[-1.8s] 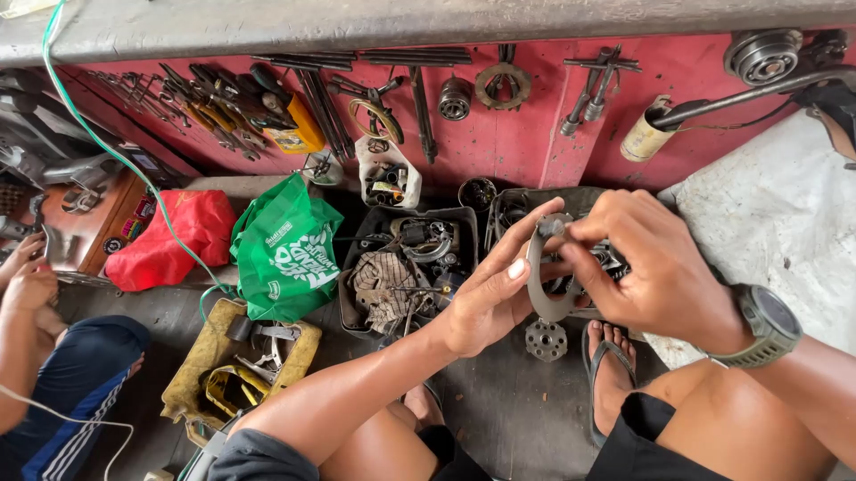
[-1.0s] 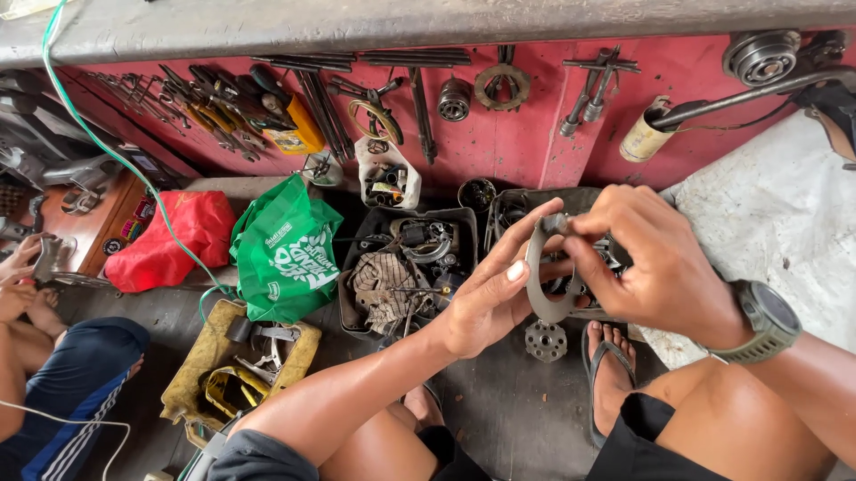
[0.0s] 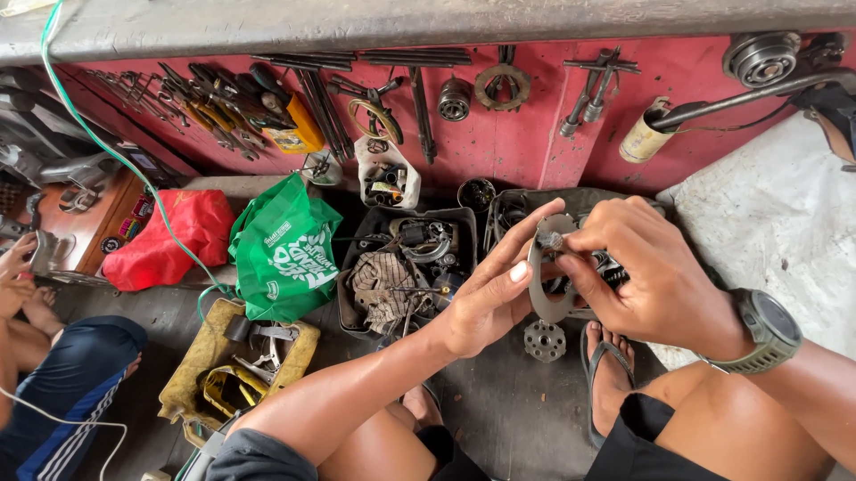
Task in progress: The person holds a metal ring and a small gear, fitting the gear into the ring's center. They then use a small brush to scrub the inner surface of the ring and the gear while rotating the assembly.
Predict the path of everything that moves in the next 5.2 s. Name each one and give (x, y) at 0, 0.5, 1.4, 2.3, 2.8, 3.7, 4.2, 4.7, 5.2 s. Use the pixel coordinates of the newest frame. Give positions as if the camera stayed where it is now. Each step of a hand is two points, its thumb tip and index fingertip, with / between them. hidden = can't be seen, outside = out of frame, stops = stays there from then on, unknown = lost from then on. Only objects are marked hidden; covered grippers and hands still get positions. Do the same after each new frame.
blue-handled toothbrush: (559, 243) (568, 224) (562, 241) (573, 224) (563, 248) (568, 236) (570, 231) (559, 256) (566, 236)
right hand: (566, 259)/(573, 248) (574, 240)/(587, 235) (571, 256)/(578, 247) (582, 236)/(596, 237) (569, 266)/(581, 253) (571, 249)/(584, 248) (575, 246)/(589, 242) (563, 271)/(575, 265) (570, 250)/(578, 245)

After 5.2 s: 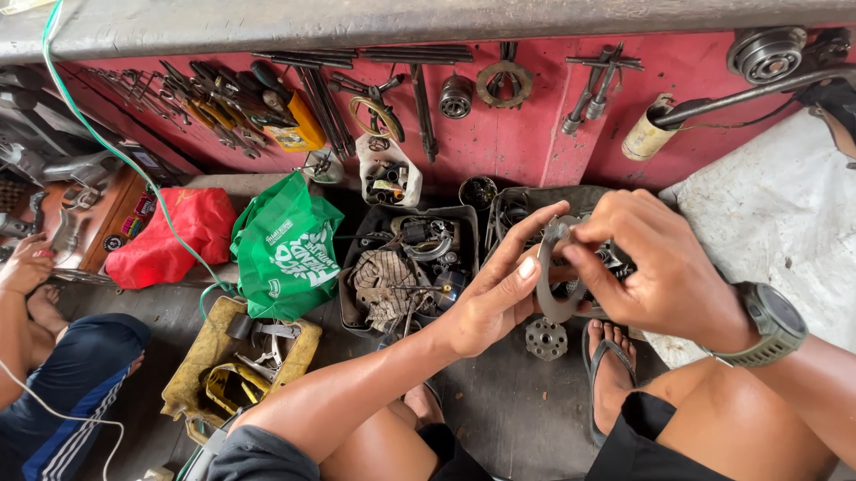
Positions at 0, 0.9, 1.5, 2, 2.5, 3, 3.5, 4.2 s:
blue-handled toothbrush: (567, 234) (576, 220) (578, 217) (577, 219) (577, 221) (566, 247) (565, 262) (581, 221)
right hand: (571, 248)/(579, 243) (582, 233)/(587, 226) (583, 231)/(588, 226) (578, 237)/(585, 217) (576, 239)/(585, 222) (569, 263)/(575, 246) (564, 274)/(569, 255) (583, 231)/(591, 228)

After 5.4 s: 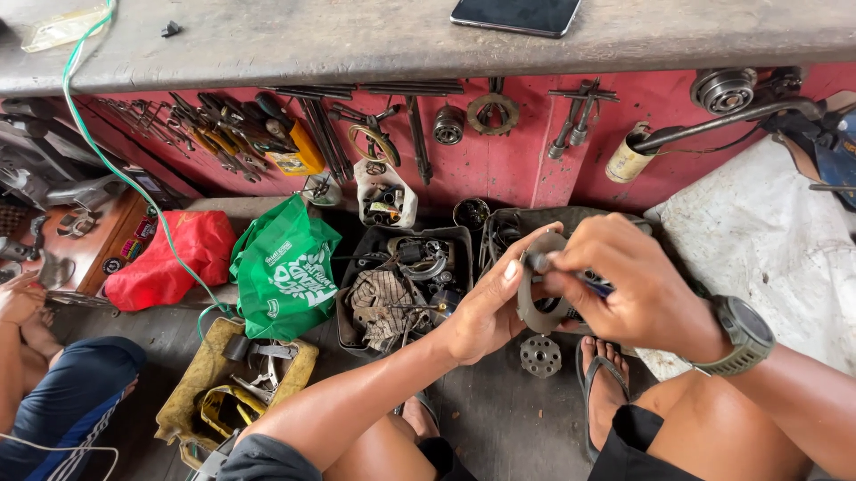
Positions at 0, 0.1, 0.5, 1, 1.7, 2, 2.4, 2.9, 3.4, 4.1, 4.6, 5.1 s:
flat metal ring plate: (543, 283) (544, 285) (544, 285) (544, 284) (537, 274) (534, 276) (533, 276) (522, 271) stops
blue-handled toothbrush: (578, 277) (575, 282) (576, 277) (583, 257) (559, 258) (540, 263) (542, 256) (534, 258) (552, 235) (550, 280) (557, 260) (558, 249)
left hand: (520, 264)/(556, 229) (522, 264)/(562, 232) (520, 265)/(562, 233) (512, 261)/(551, 234) (499, 246)/(559, 242) (495, 244)/(560, 241) (495, 242)/(559, 238) (477, 232)/(547, 248) (485, 238)/(553, 242) (486, 235)/(545, 262) (487, 236)/(556, 233) (487, 236)/(556, 252)
right hand: (551, 277)/(559, 268) (549, 282)/(552, 273) (550, 273)/(553, 269) (559, 255)/(576, 244) (551, 262)/(557, 257) (545, 270)/(546, 262) (545, 267)/(553, 262) (556, 275)/(523, 252) (576, 240)/(546, 228) (544, 289)/(523, 282) (556, 273)/(534, 263) (566, 254)/(550, 253)

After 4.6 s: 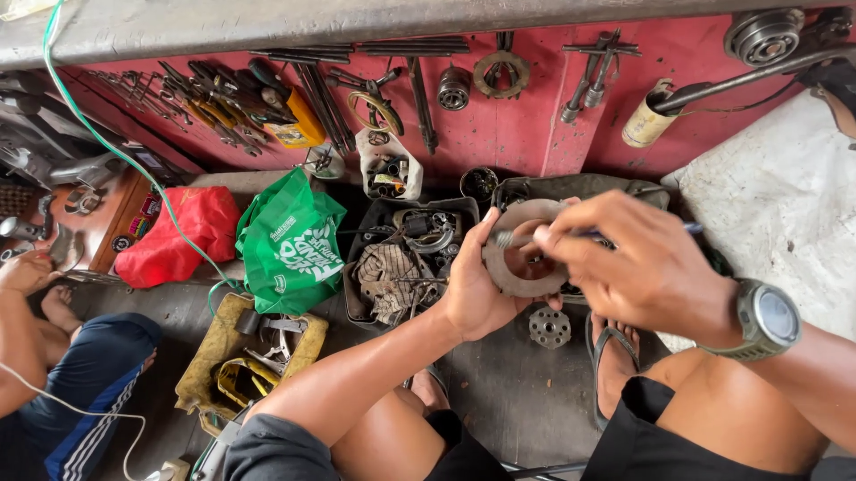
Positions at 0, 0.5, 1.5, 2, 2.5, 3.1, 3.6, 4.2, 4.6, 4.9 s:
flat metal ring plate: (528, 249) (531, 251) (531, 251) (533, 253) (542, 257) (543, 257) (546, 255) (546, 257) (550, 259) (554, 260)
blue-handled toothbrush: (572, 234) (574, 222) (573, 243) (583, 229) (586, 206) (587, 223) (594, 207) stops
left hand: (496, 209)/(570, 205) (495, 209)/(570, 225) (490, 208)/(568, 207) (499, 215)/(567, 205) (506, 222)/(579, 230) (508, 226)/(568, 200) (501, 224)/(563, 198) (512, 229)/(564, 198) (514, 232)/(566, 216) (514, 234)/(561, 217)
right hand: (570, 248)/(547, 238) (582, 228)/(565, 227) (567, 255)/(543, 248) (574, 241)/(554, 236) (588, 217)/(572, 207) (577, 237)/(562, 227) (588, 218)/(568, 207) (588, 218)/(559, 204) (595, 206)/(569, 197) (592, 206)/(568, 197)

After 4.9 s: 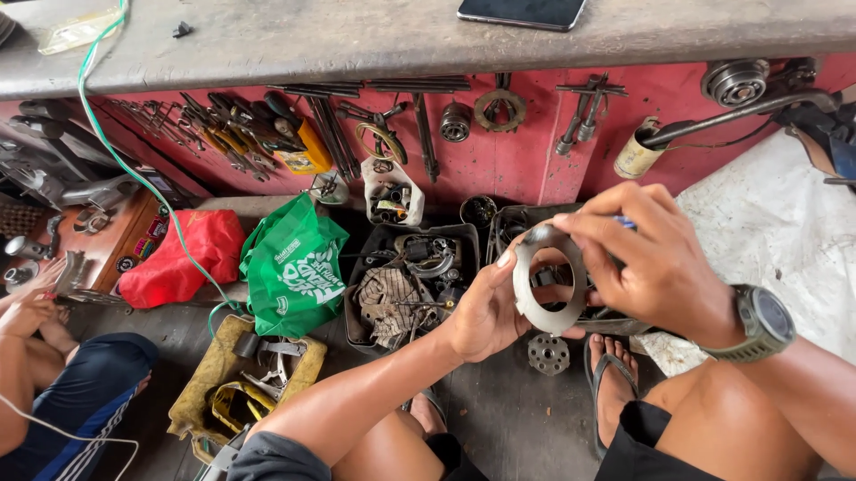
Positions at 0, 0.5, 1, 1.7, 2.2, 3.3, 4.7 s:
blue-handled toothbrush: (583, 227) (580, 238) (584, 229) (570, 252) (585, 232) (580, 243) (562, 243)
left hand: (512, 254)/(556, 239) (521, 264)/(561, 219) (515, 269)/(559, 219) (509, 270)/(557, 218) (512, 268)/(557, 218) (503, 272)/(552, 217) (517, 280)/(543, 213)
right hand: (584, 228)/(561, 220) (580, 246)/(556, 238) (585, 230)/(561, 227) (584, 253)/(551, 248) (587, 234)/(568, 225) (571, 249)/(561, 241) (576, 245)/(561, 238)

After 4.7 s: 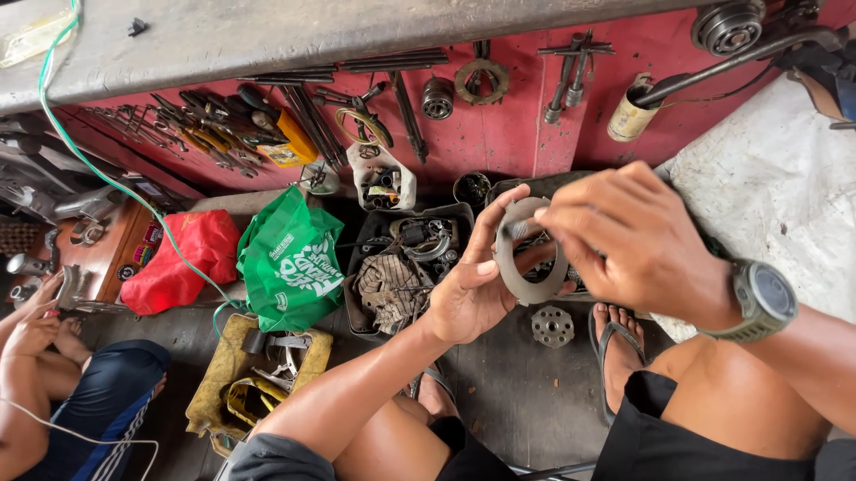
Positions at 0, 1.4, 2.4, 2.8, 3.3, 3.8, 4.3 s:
right hand: (558, 225)/(541, 219) (551, 235)/(539, 228) (547, 229)/(547, 229) (548, 242)/(538, 232) (552, 228)/(535, 215) stops

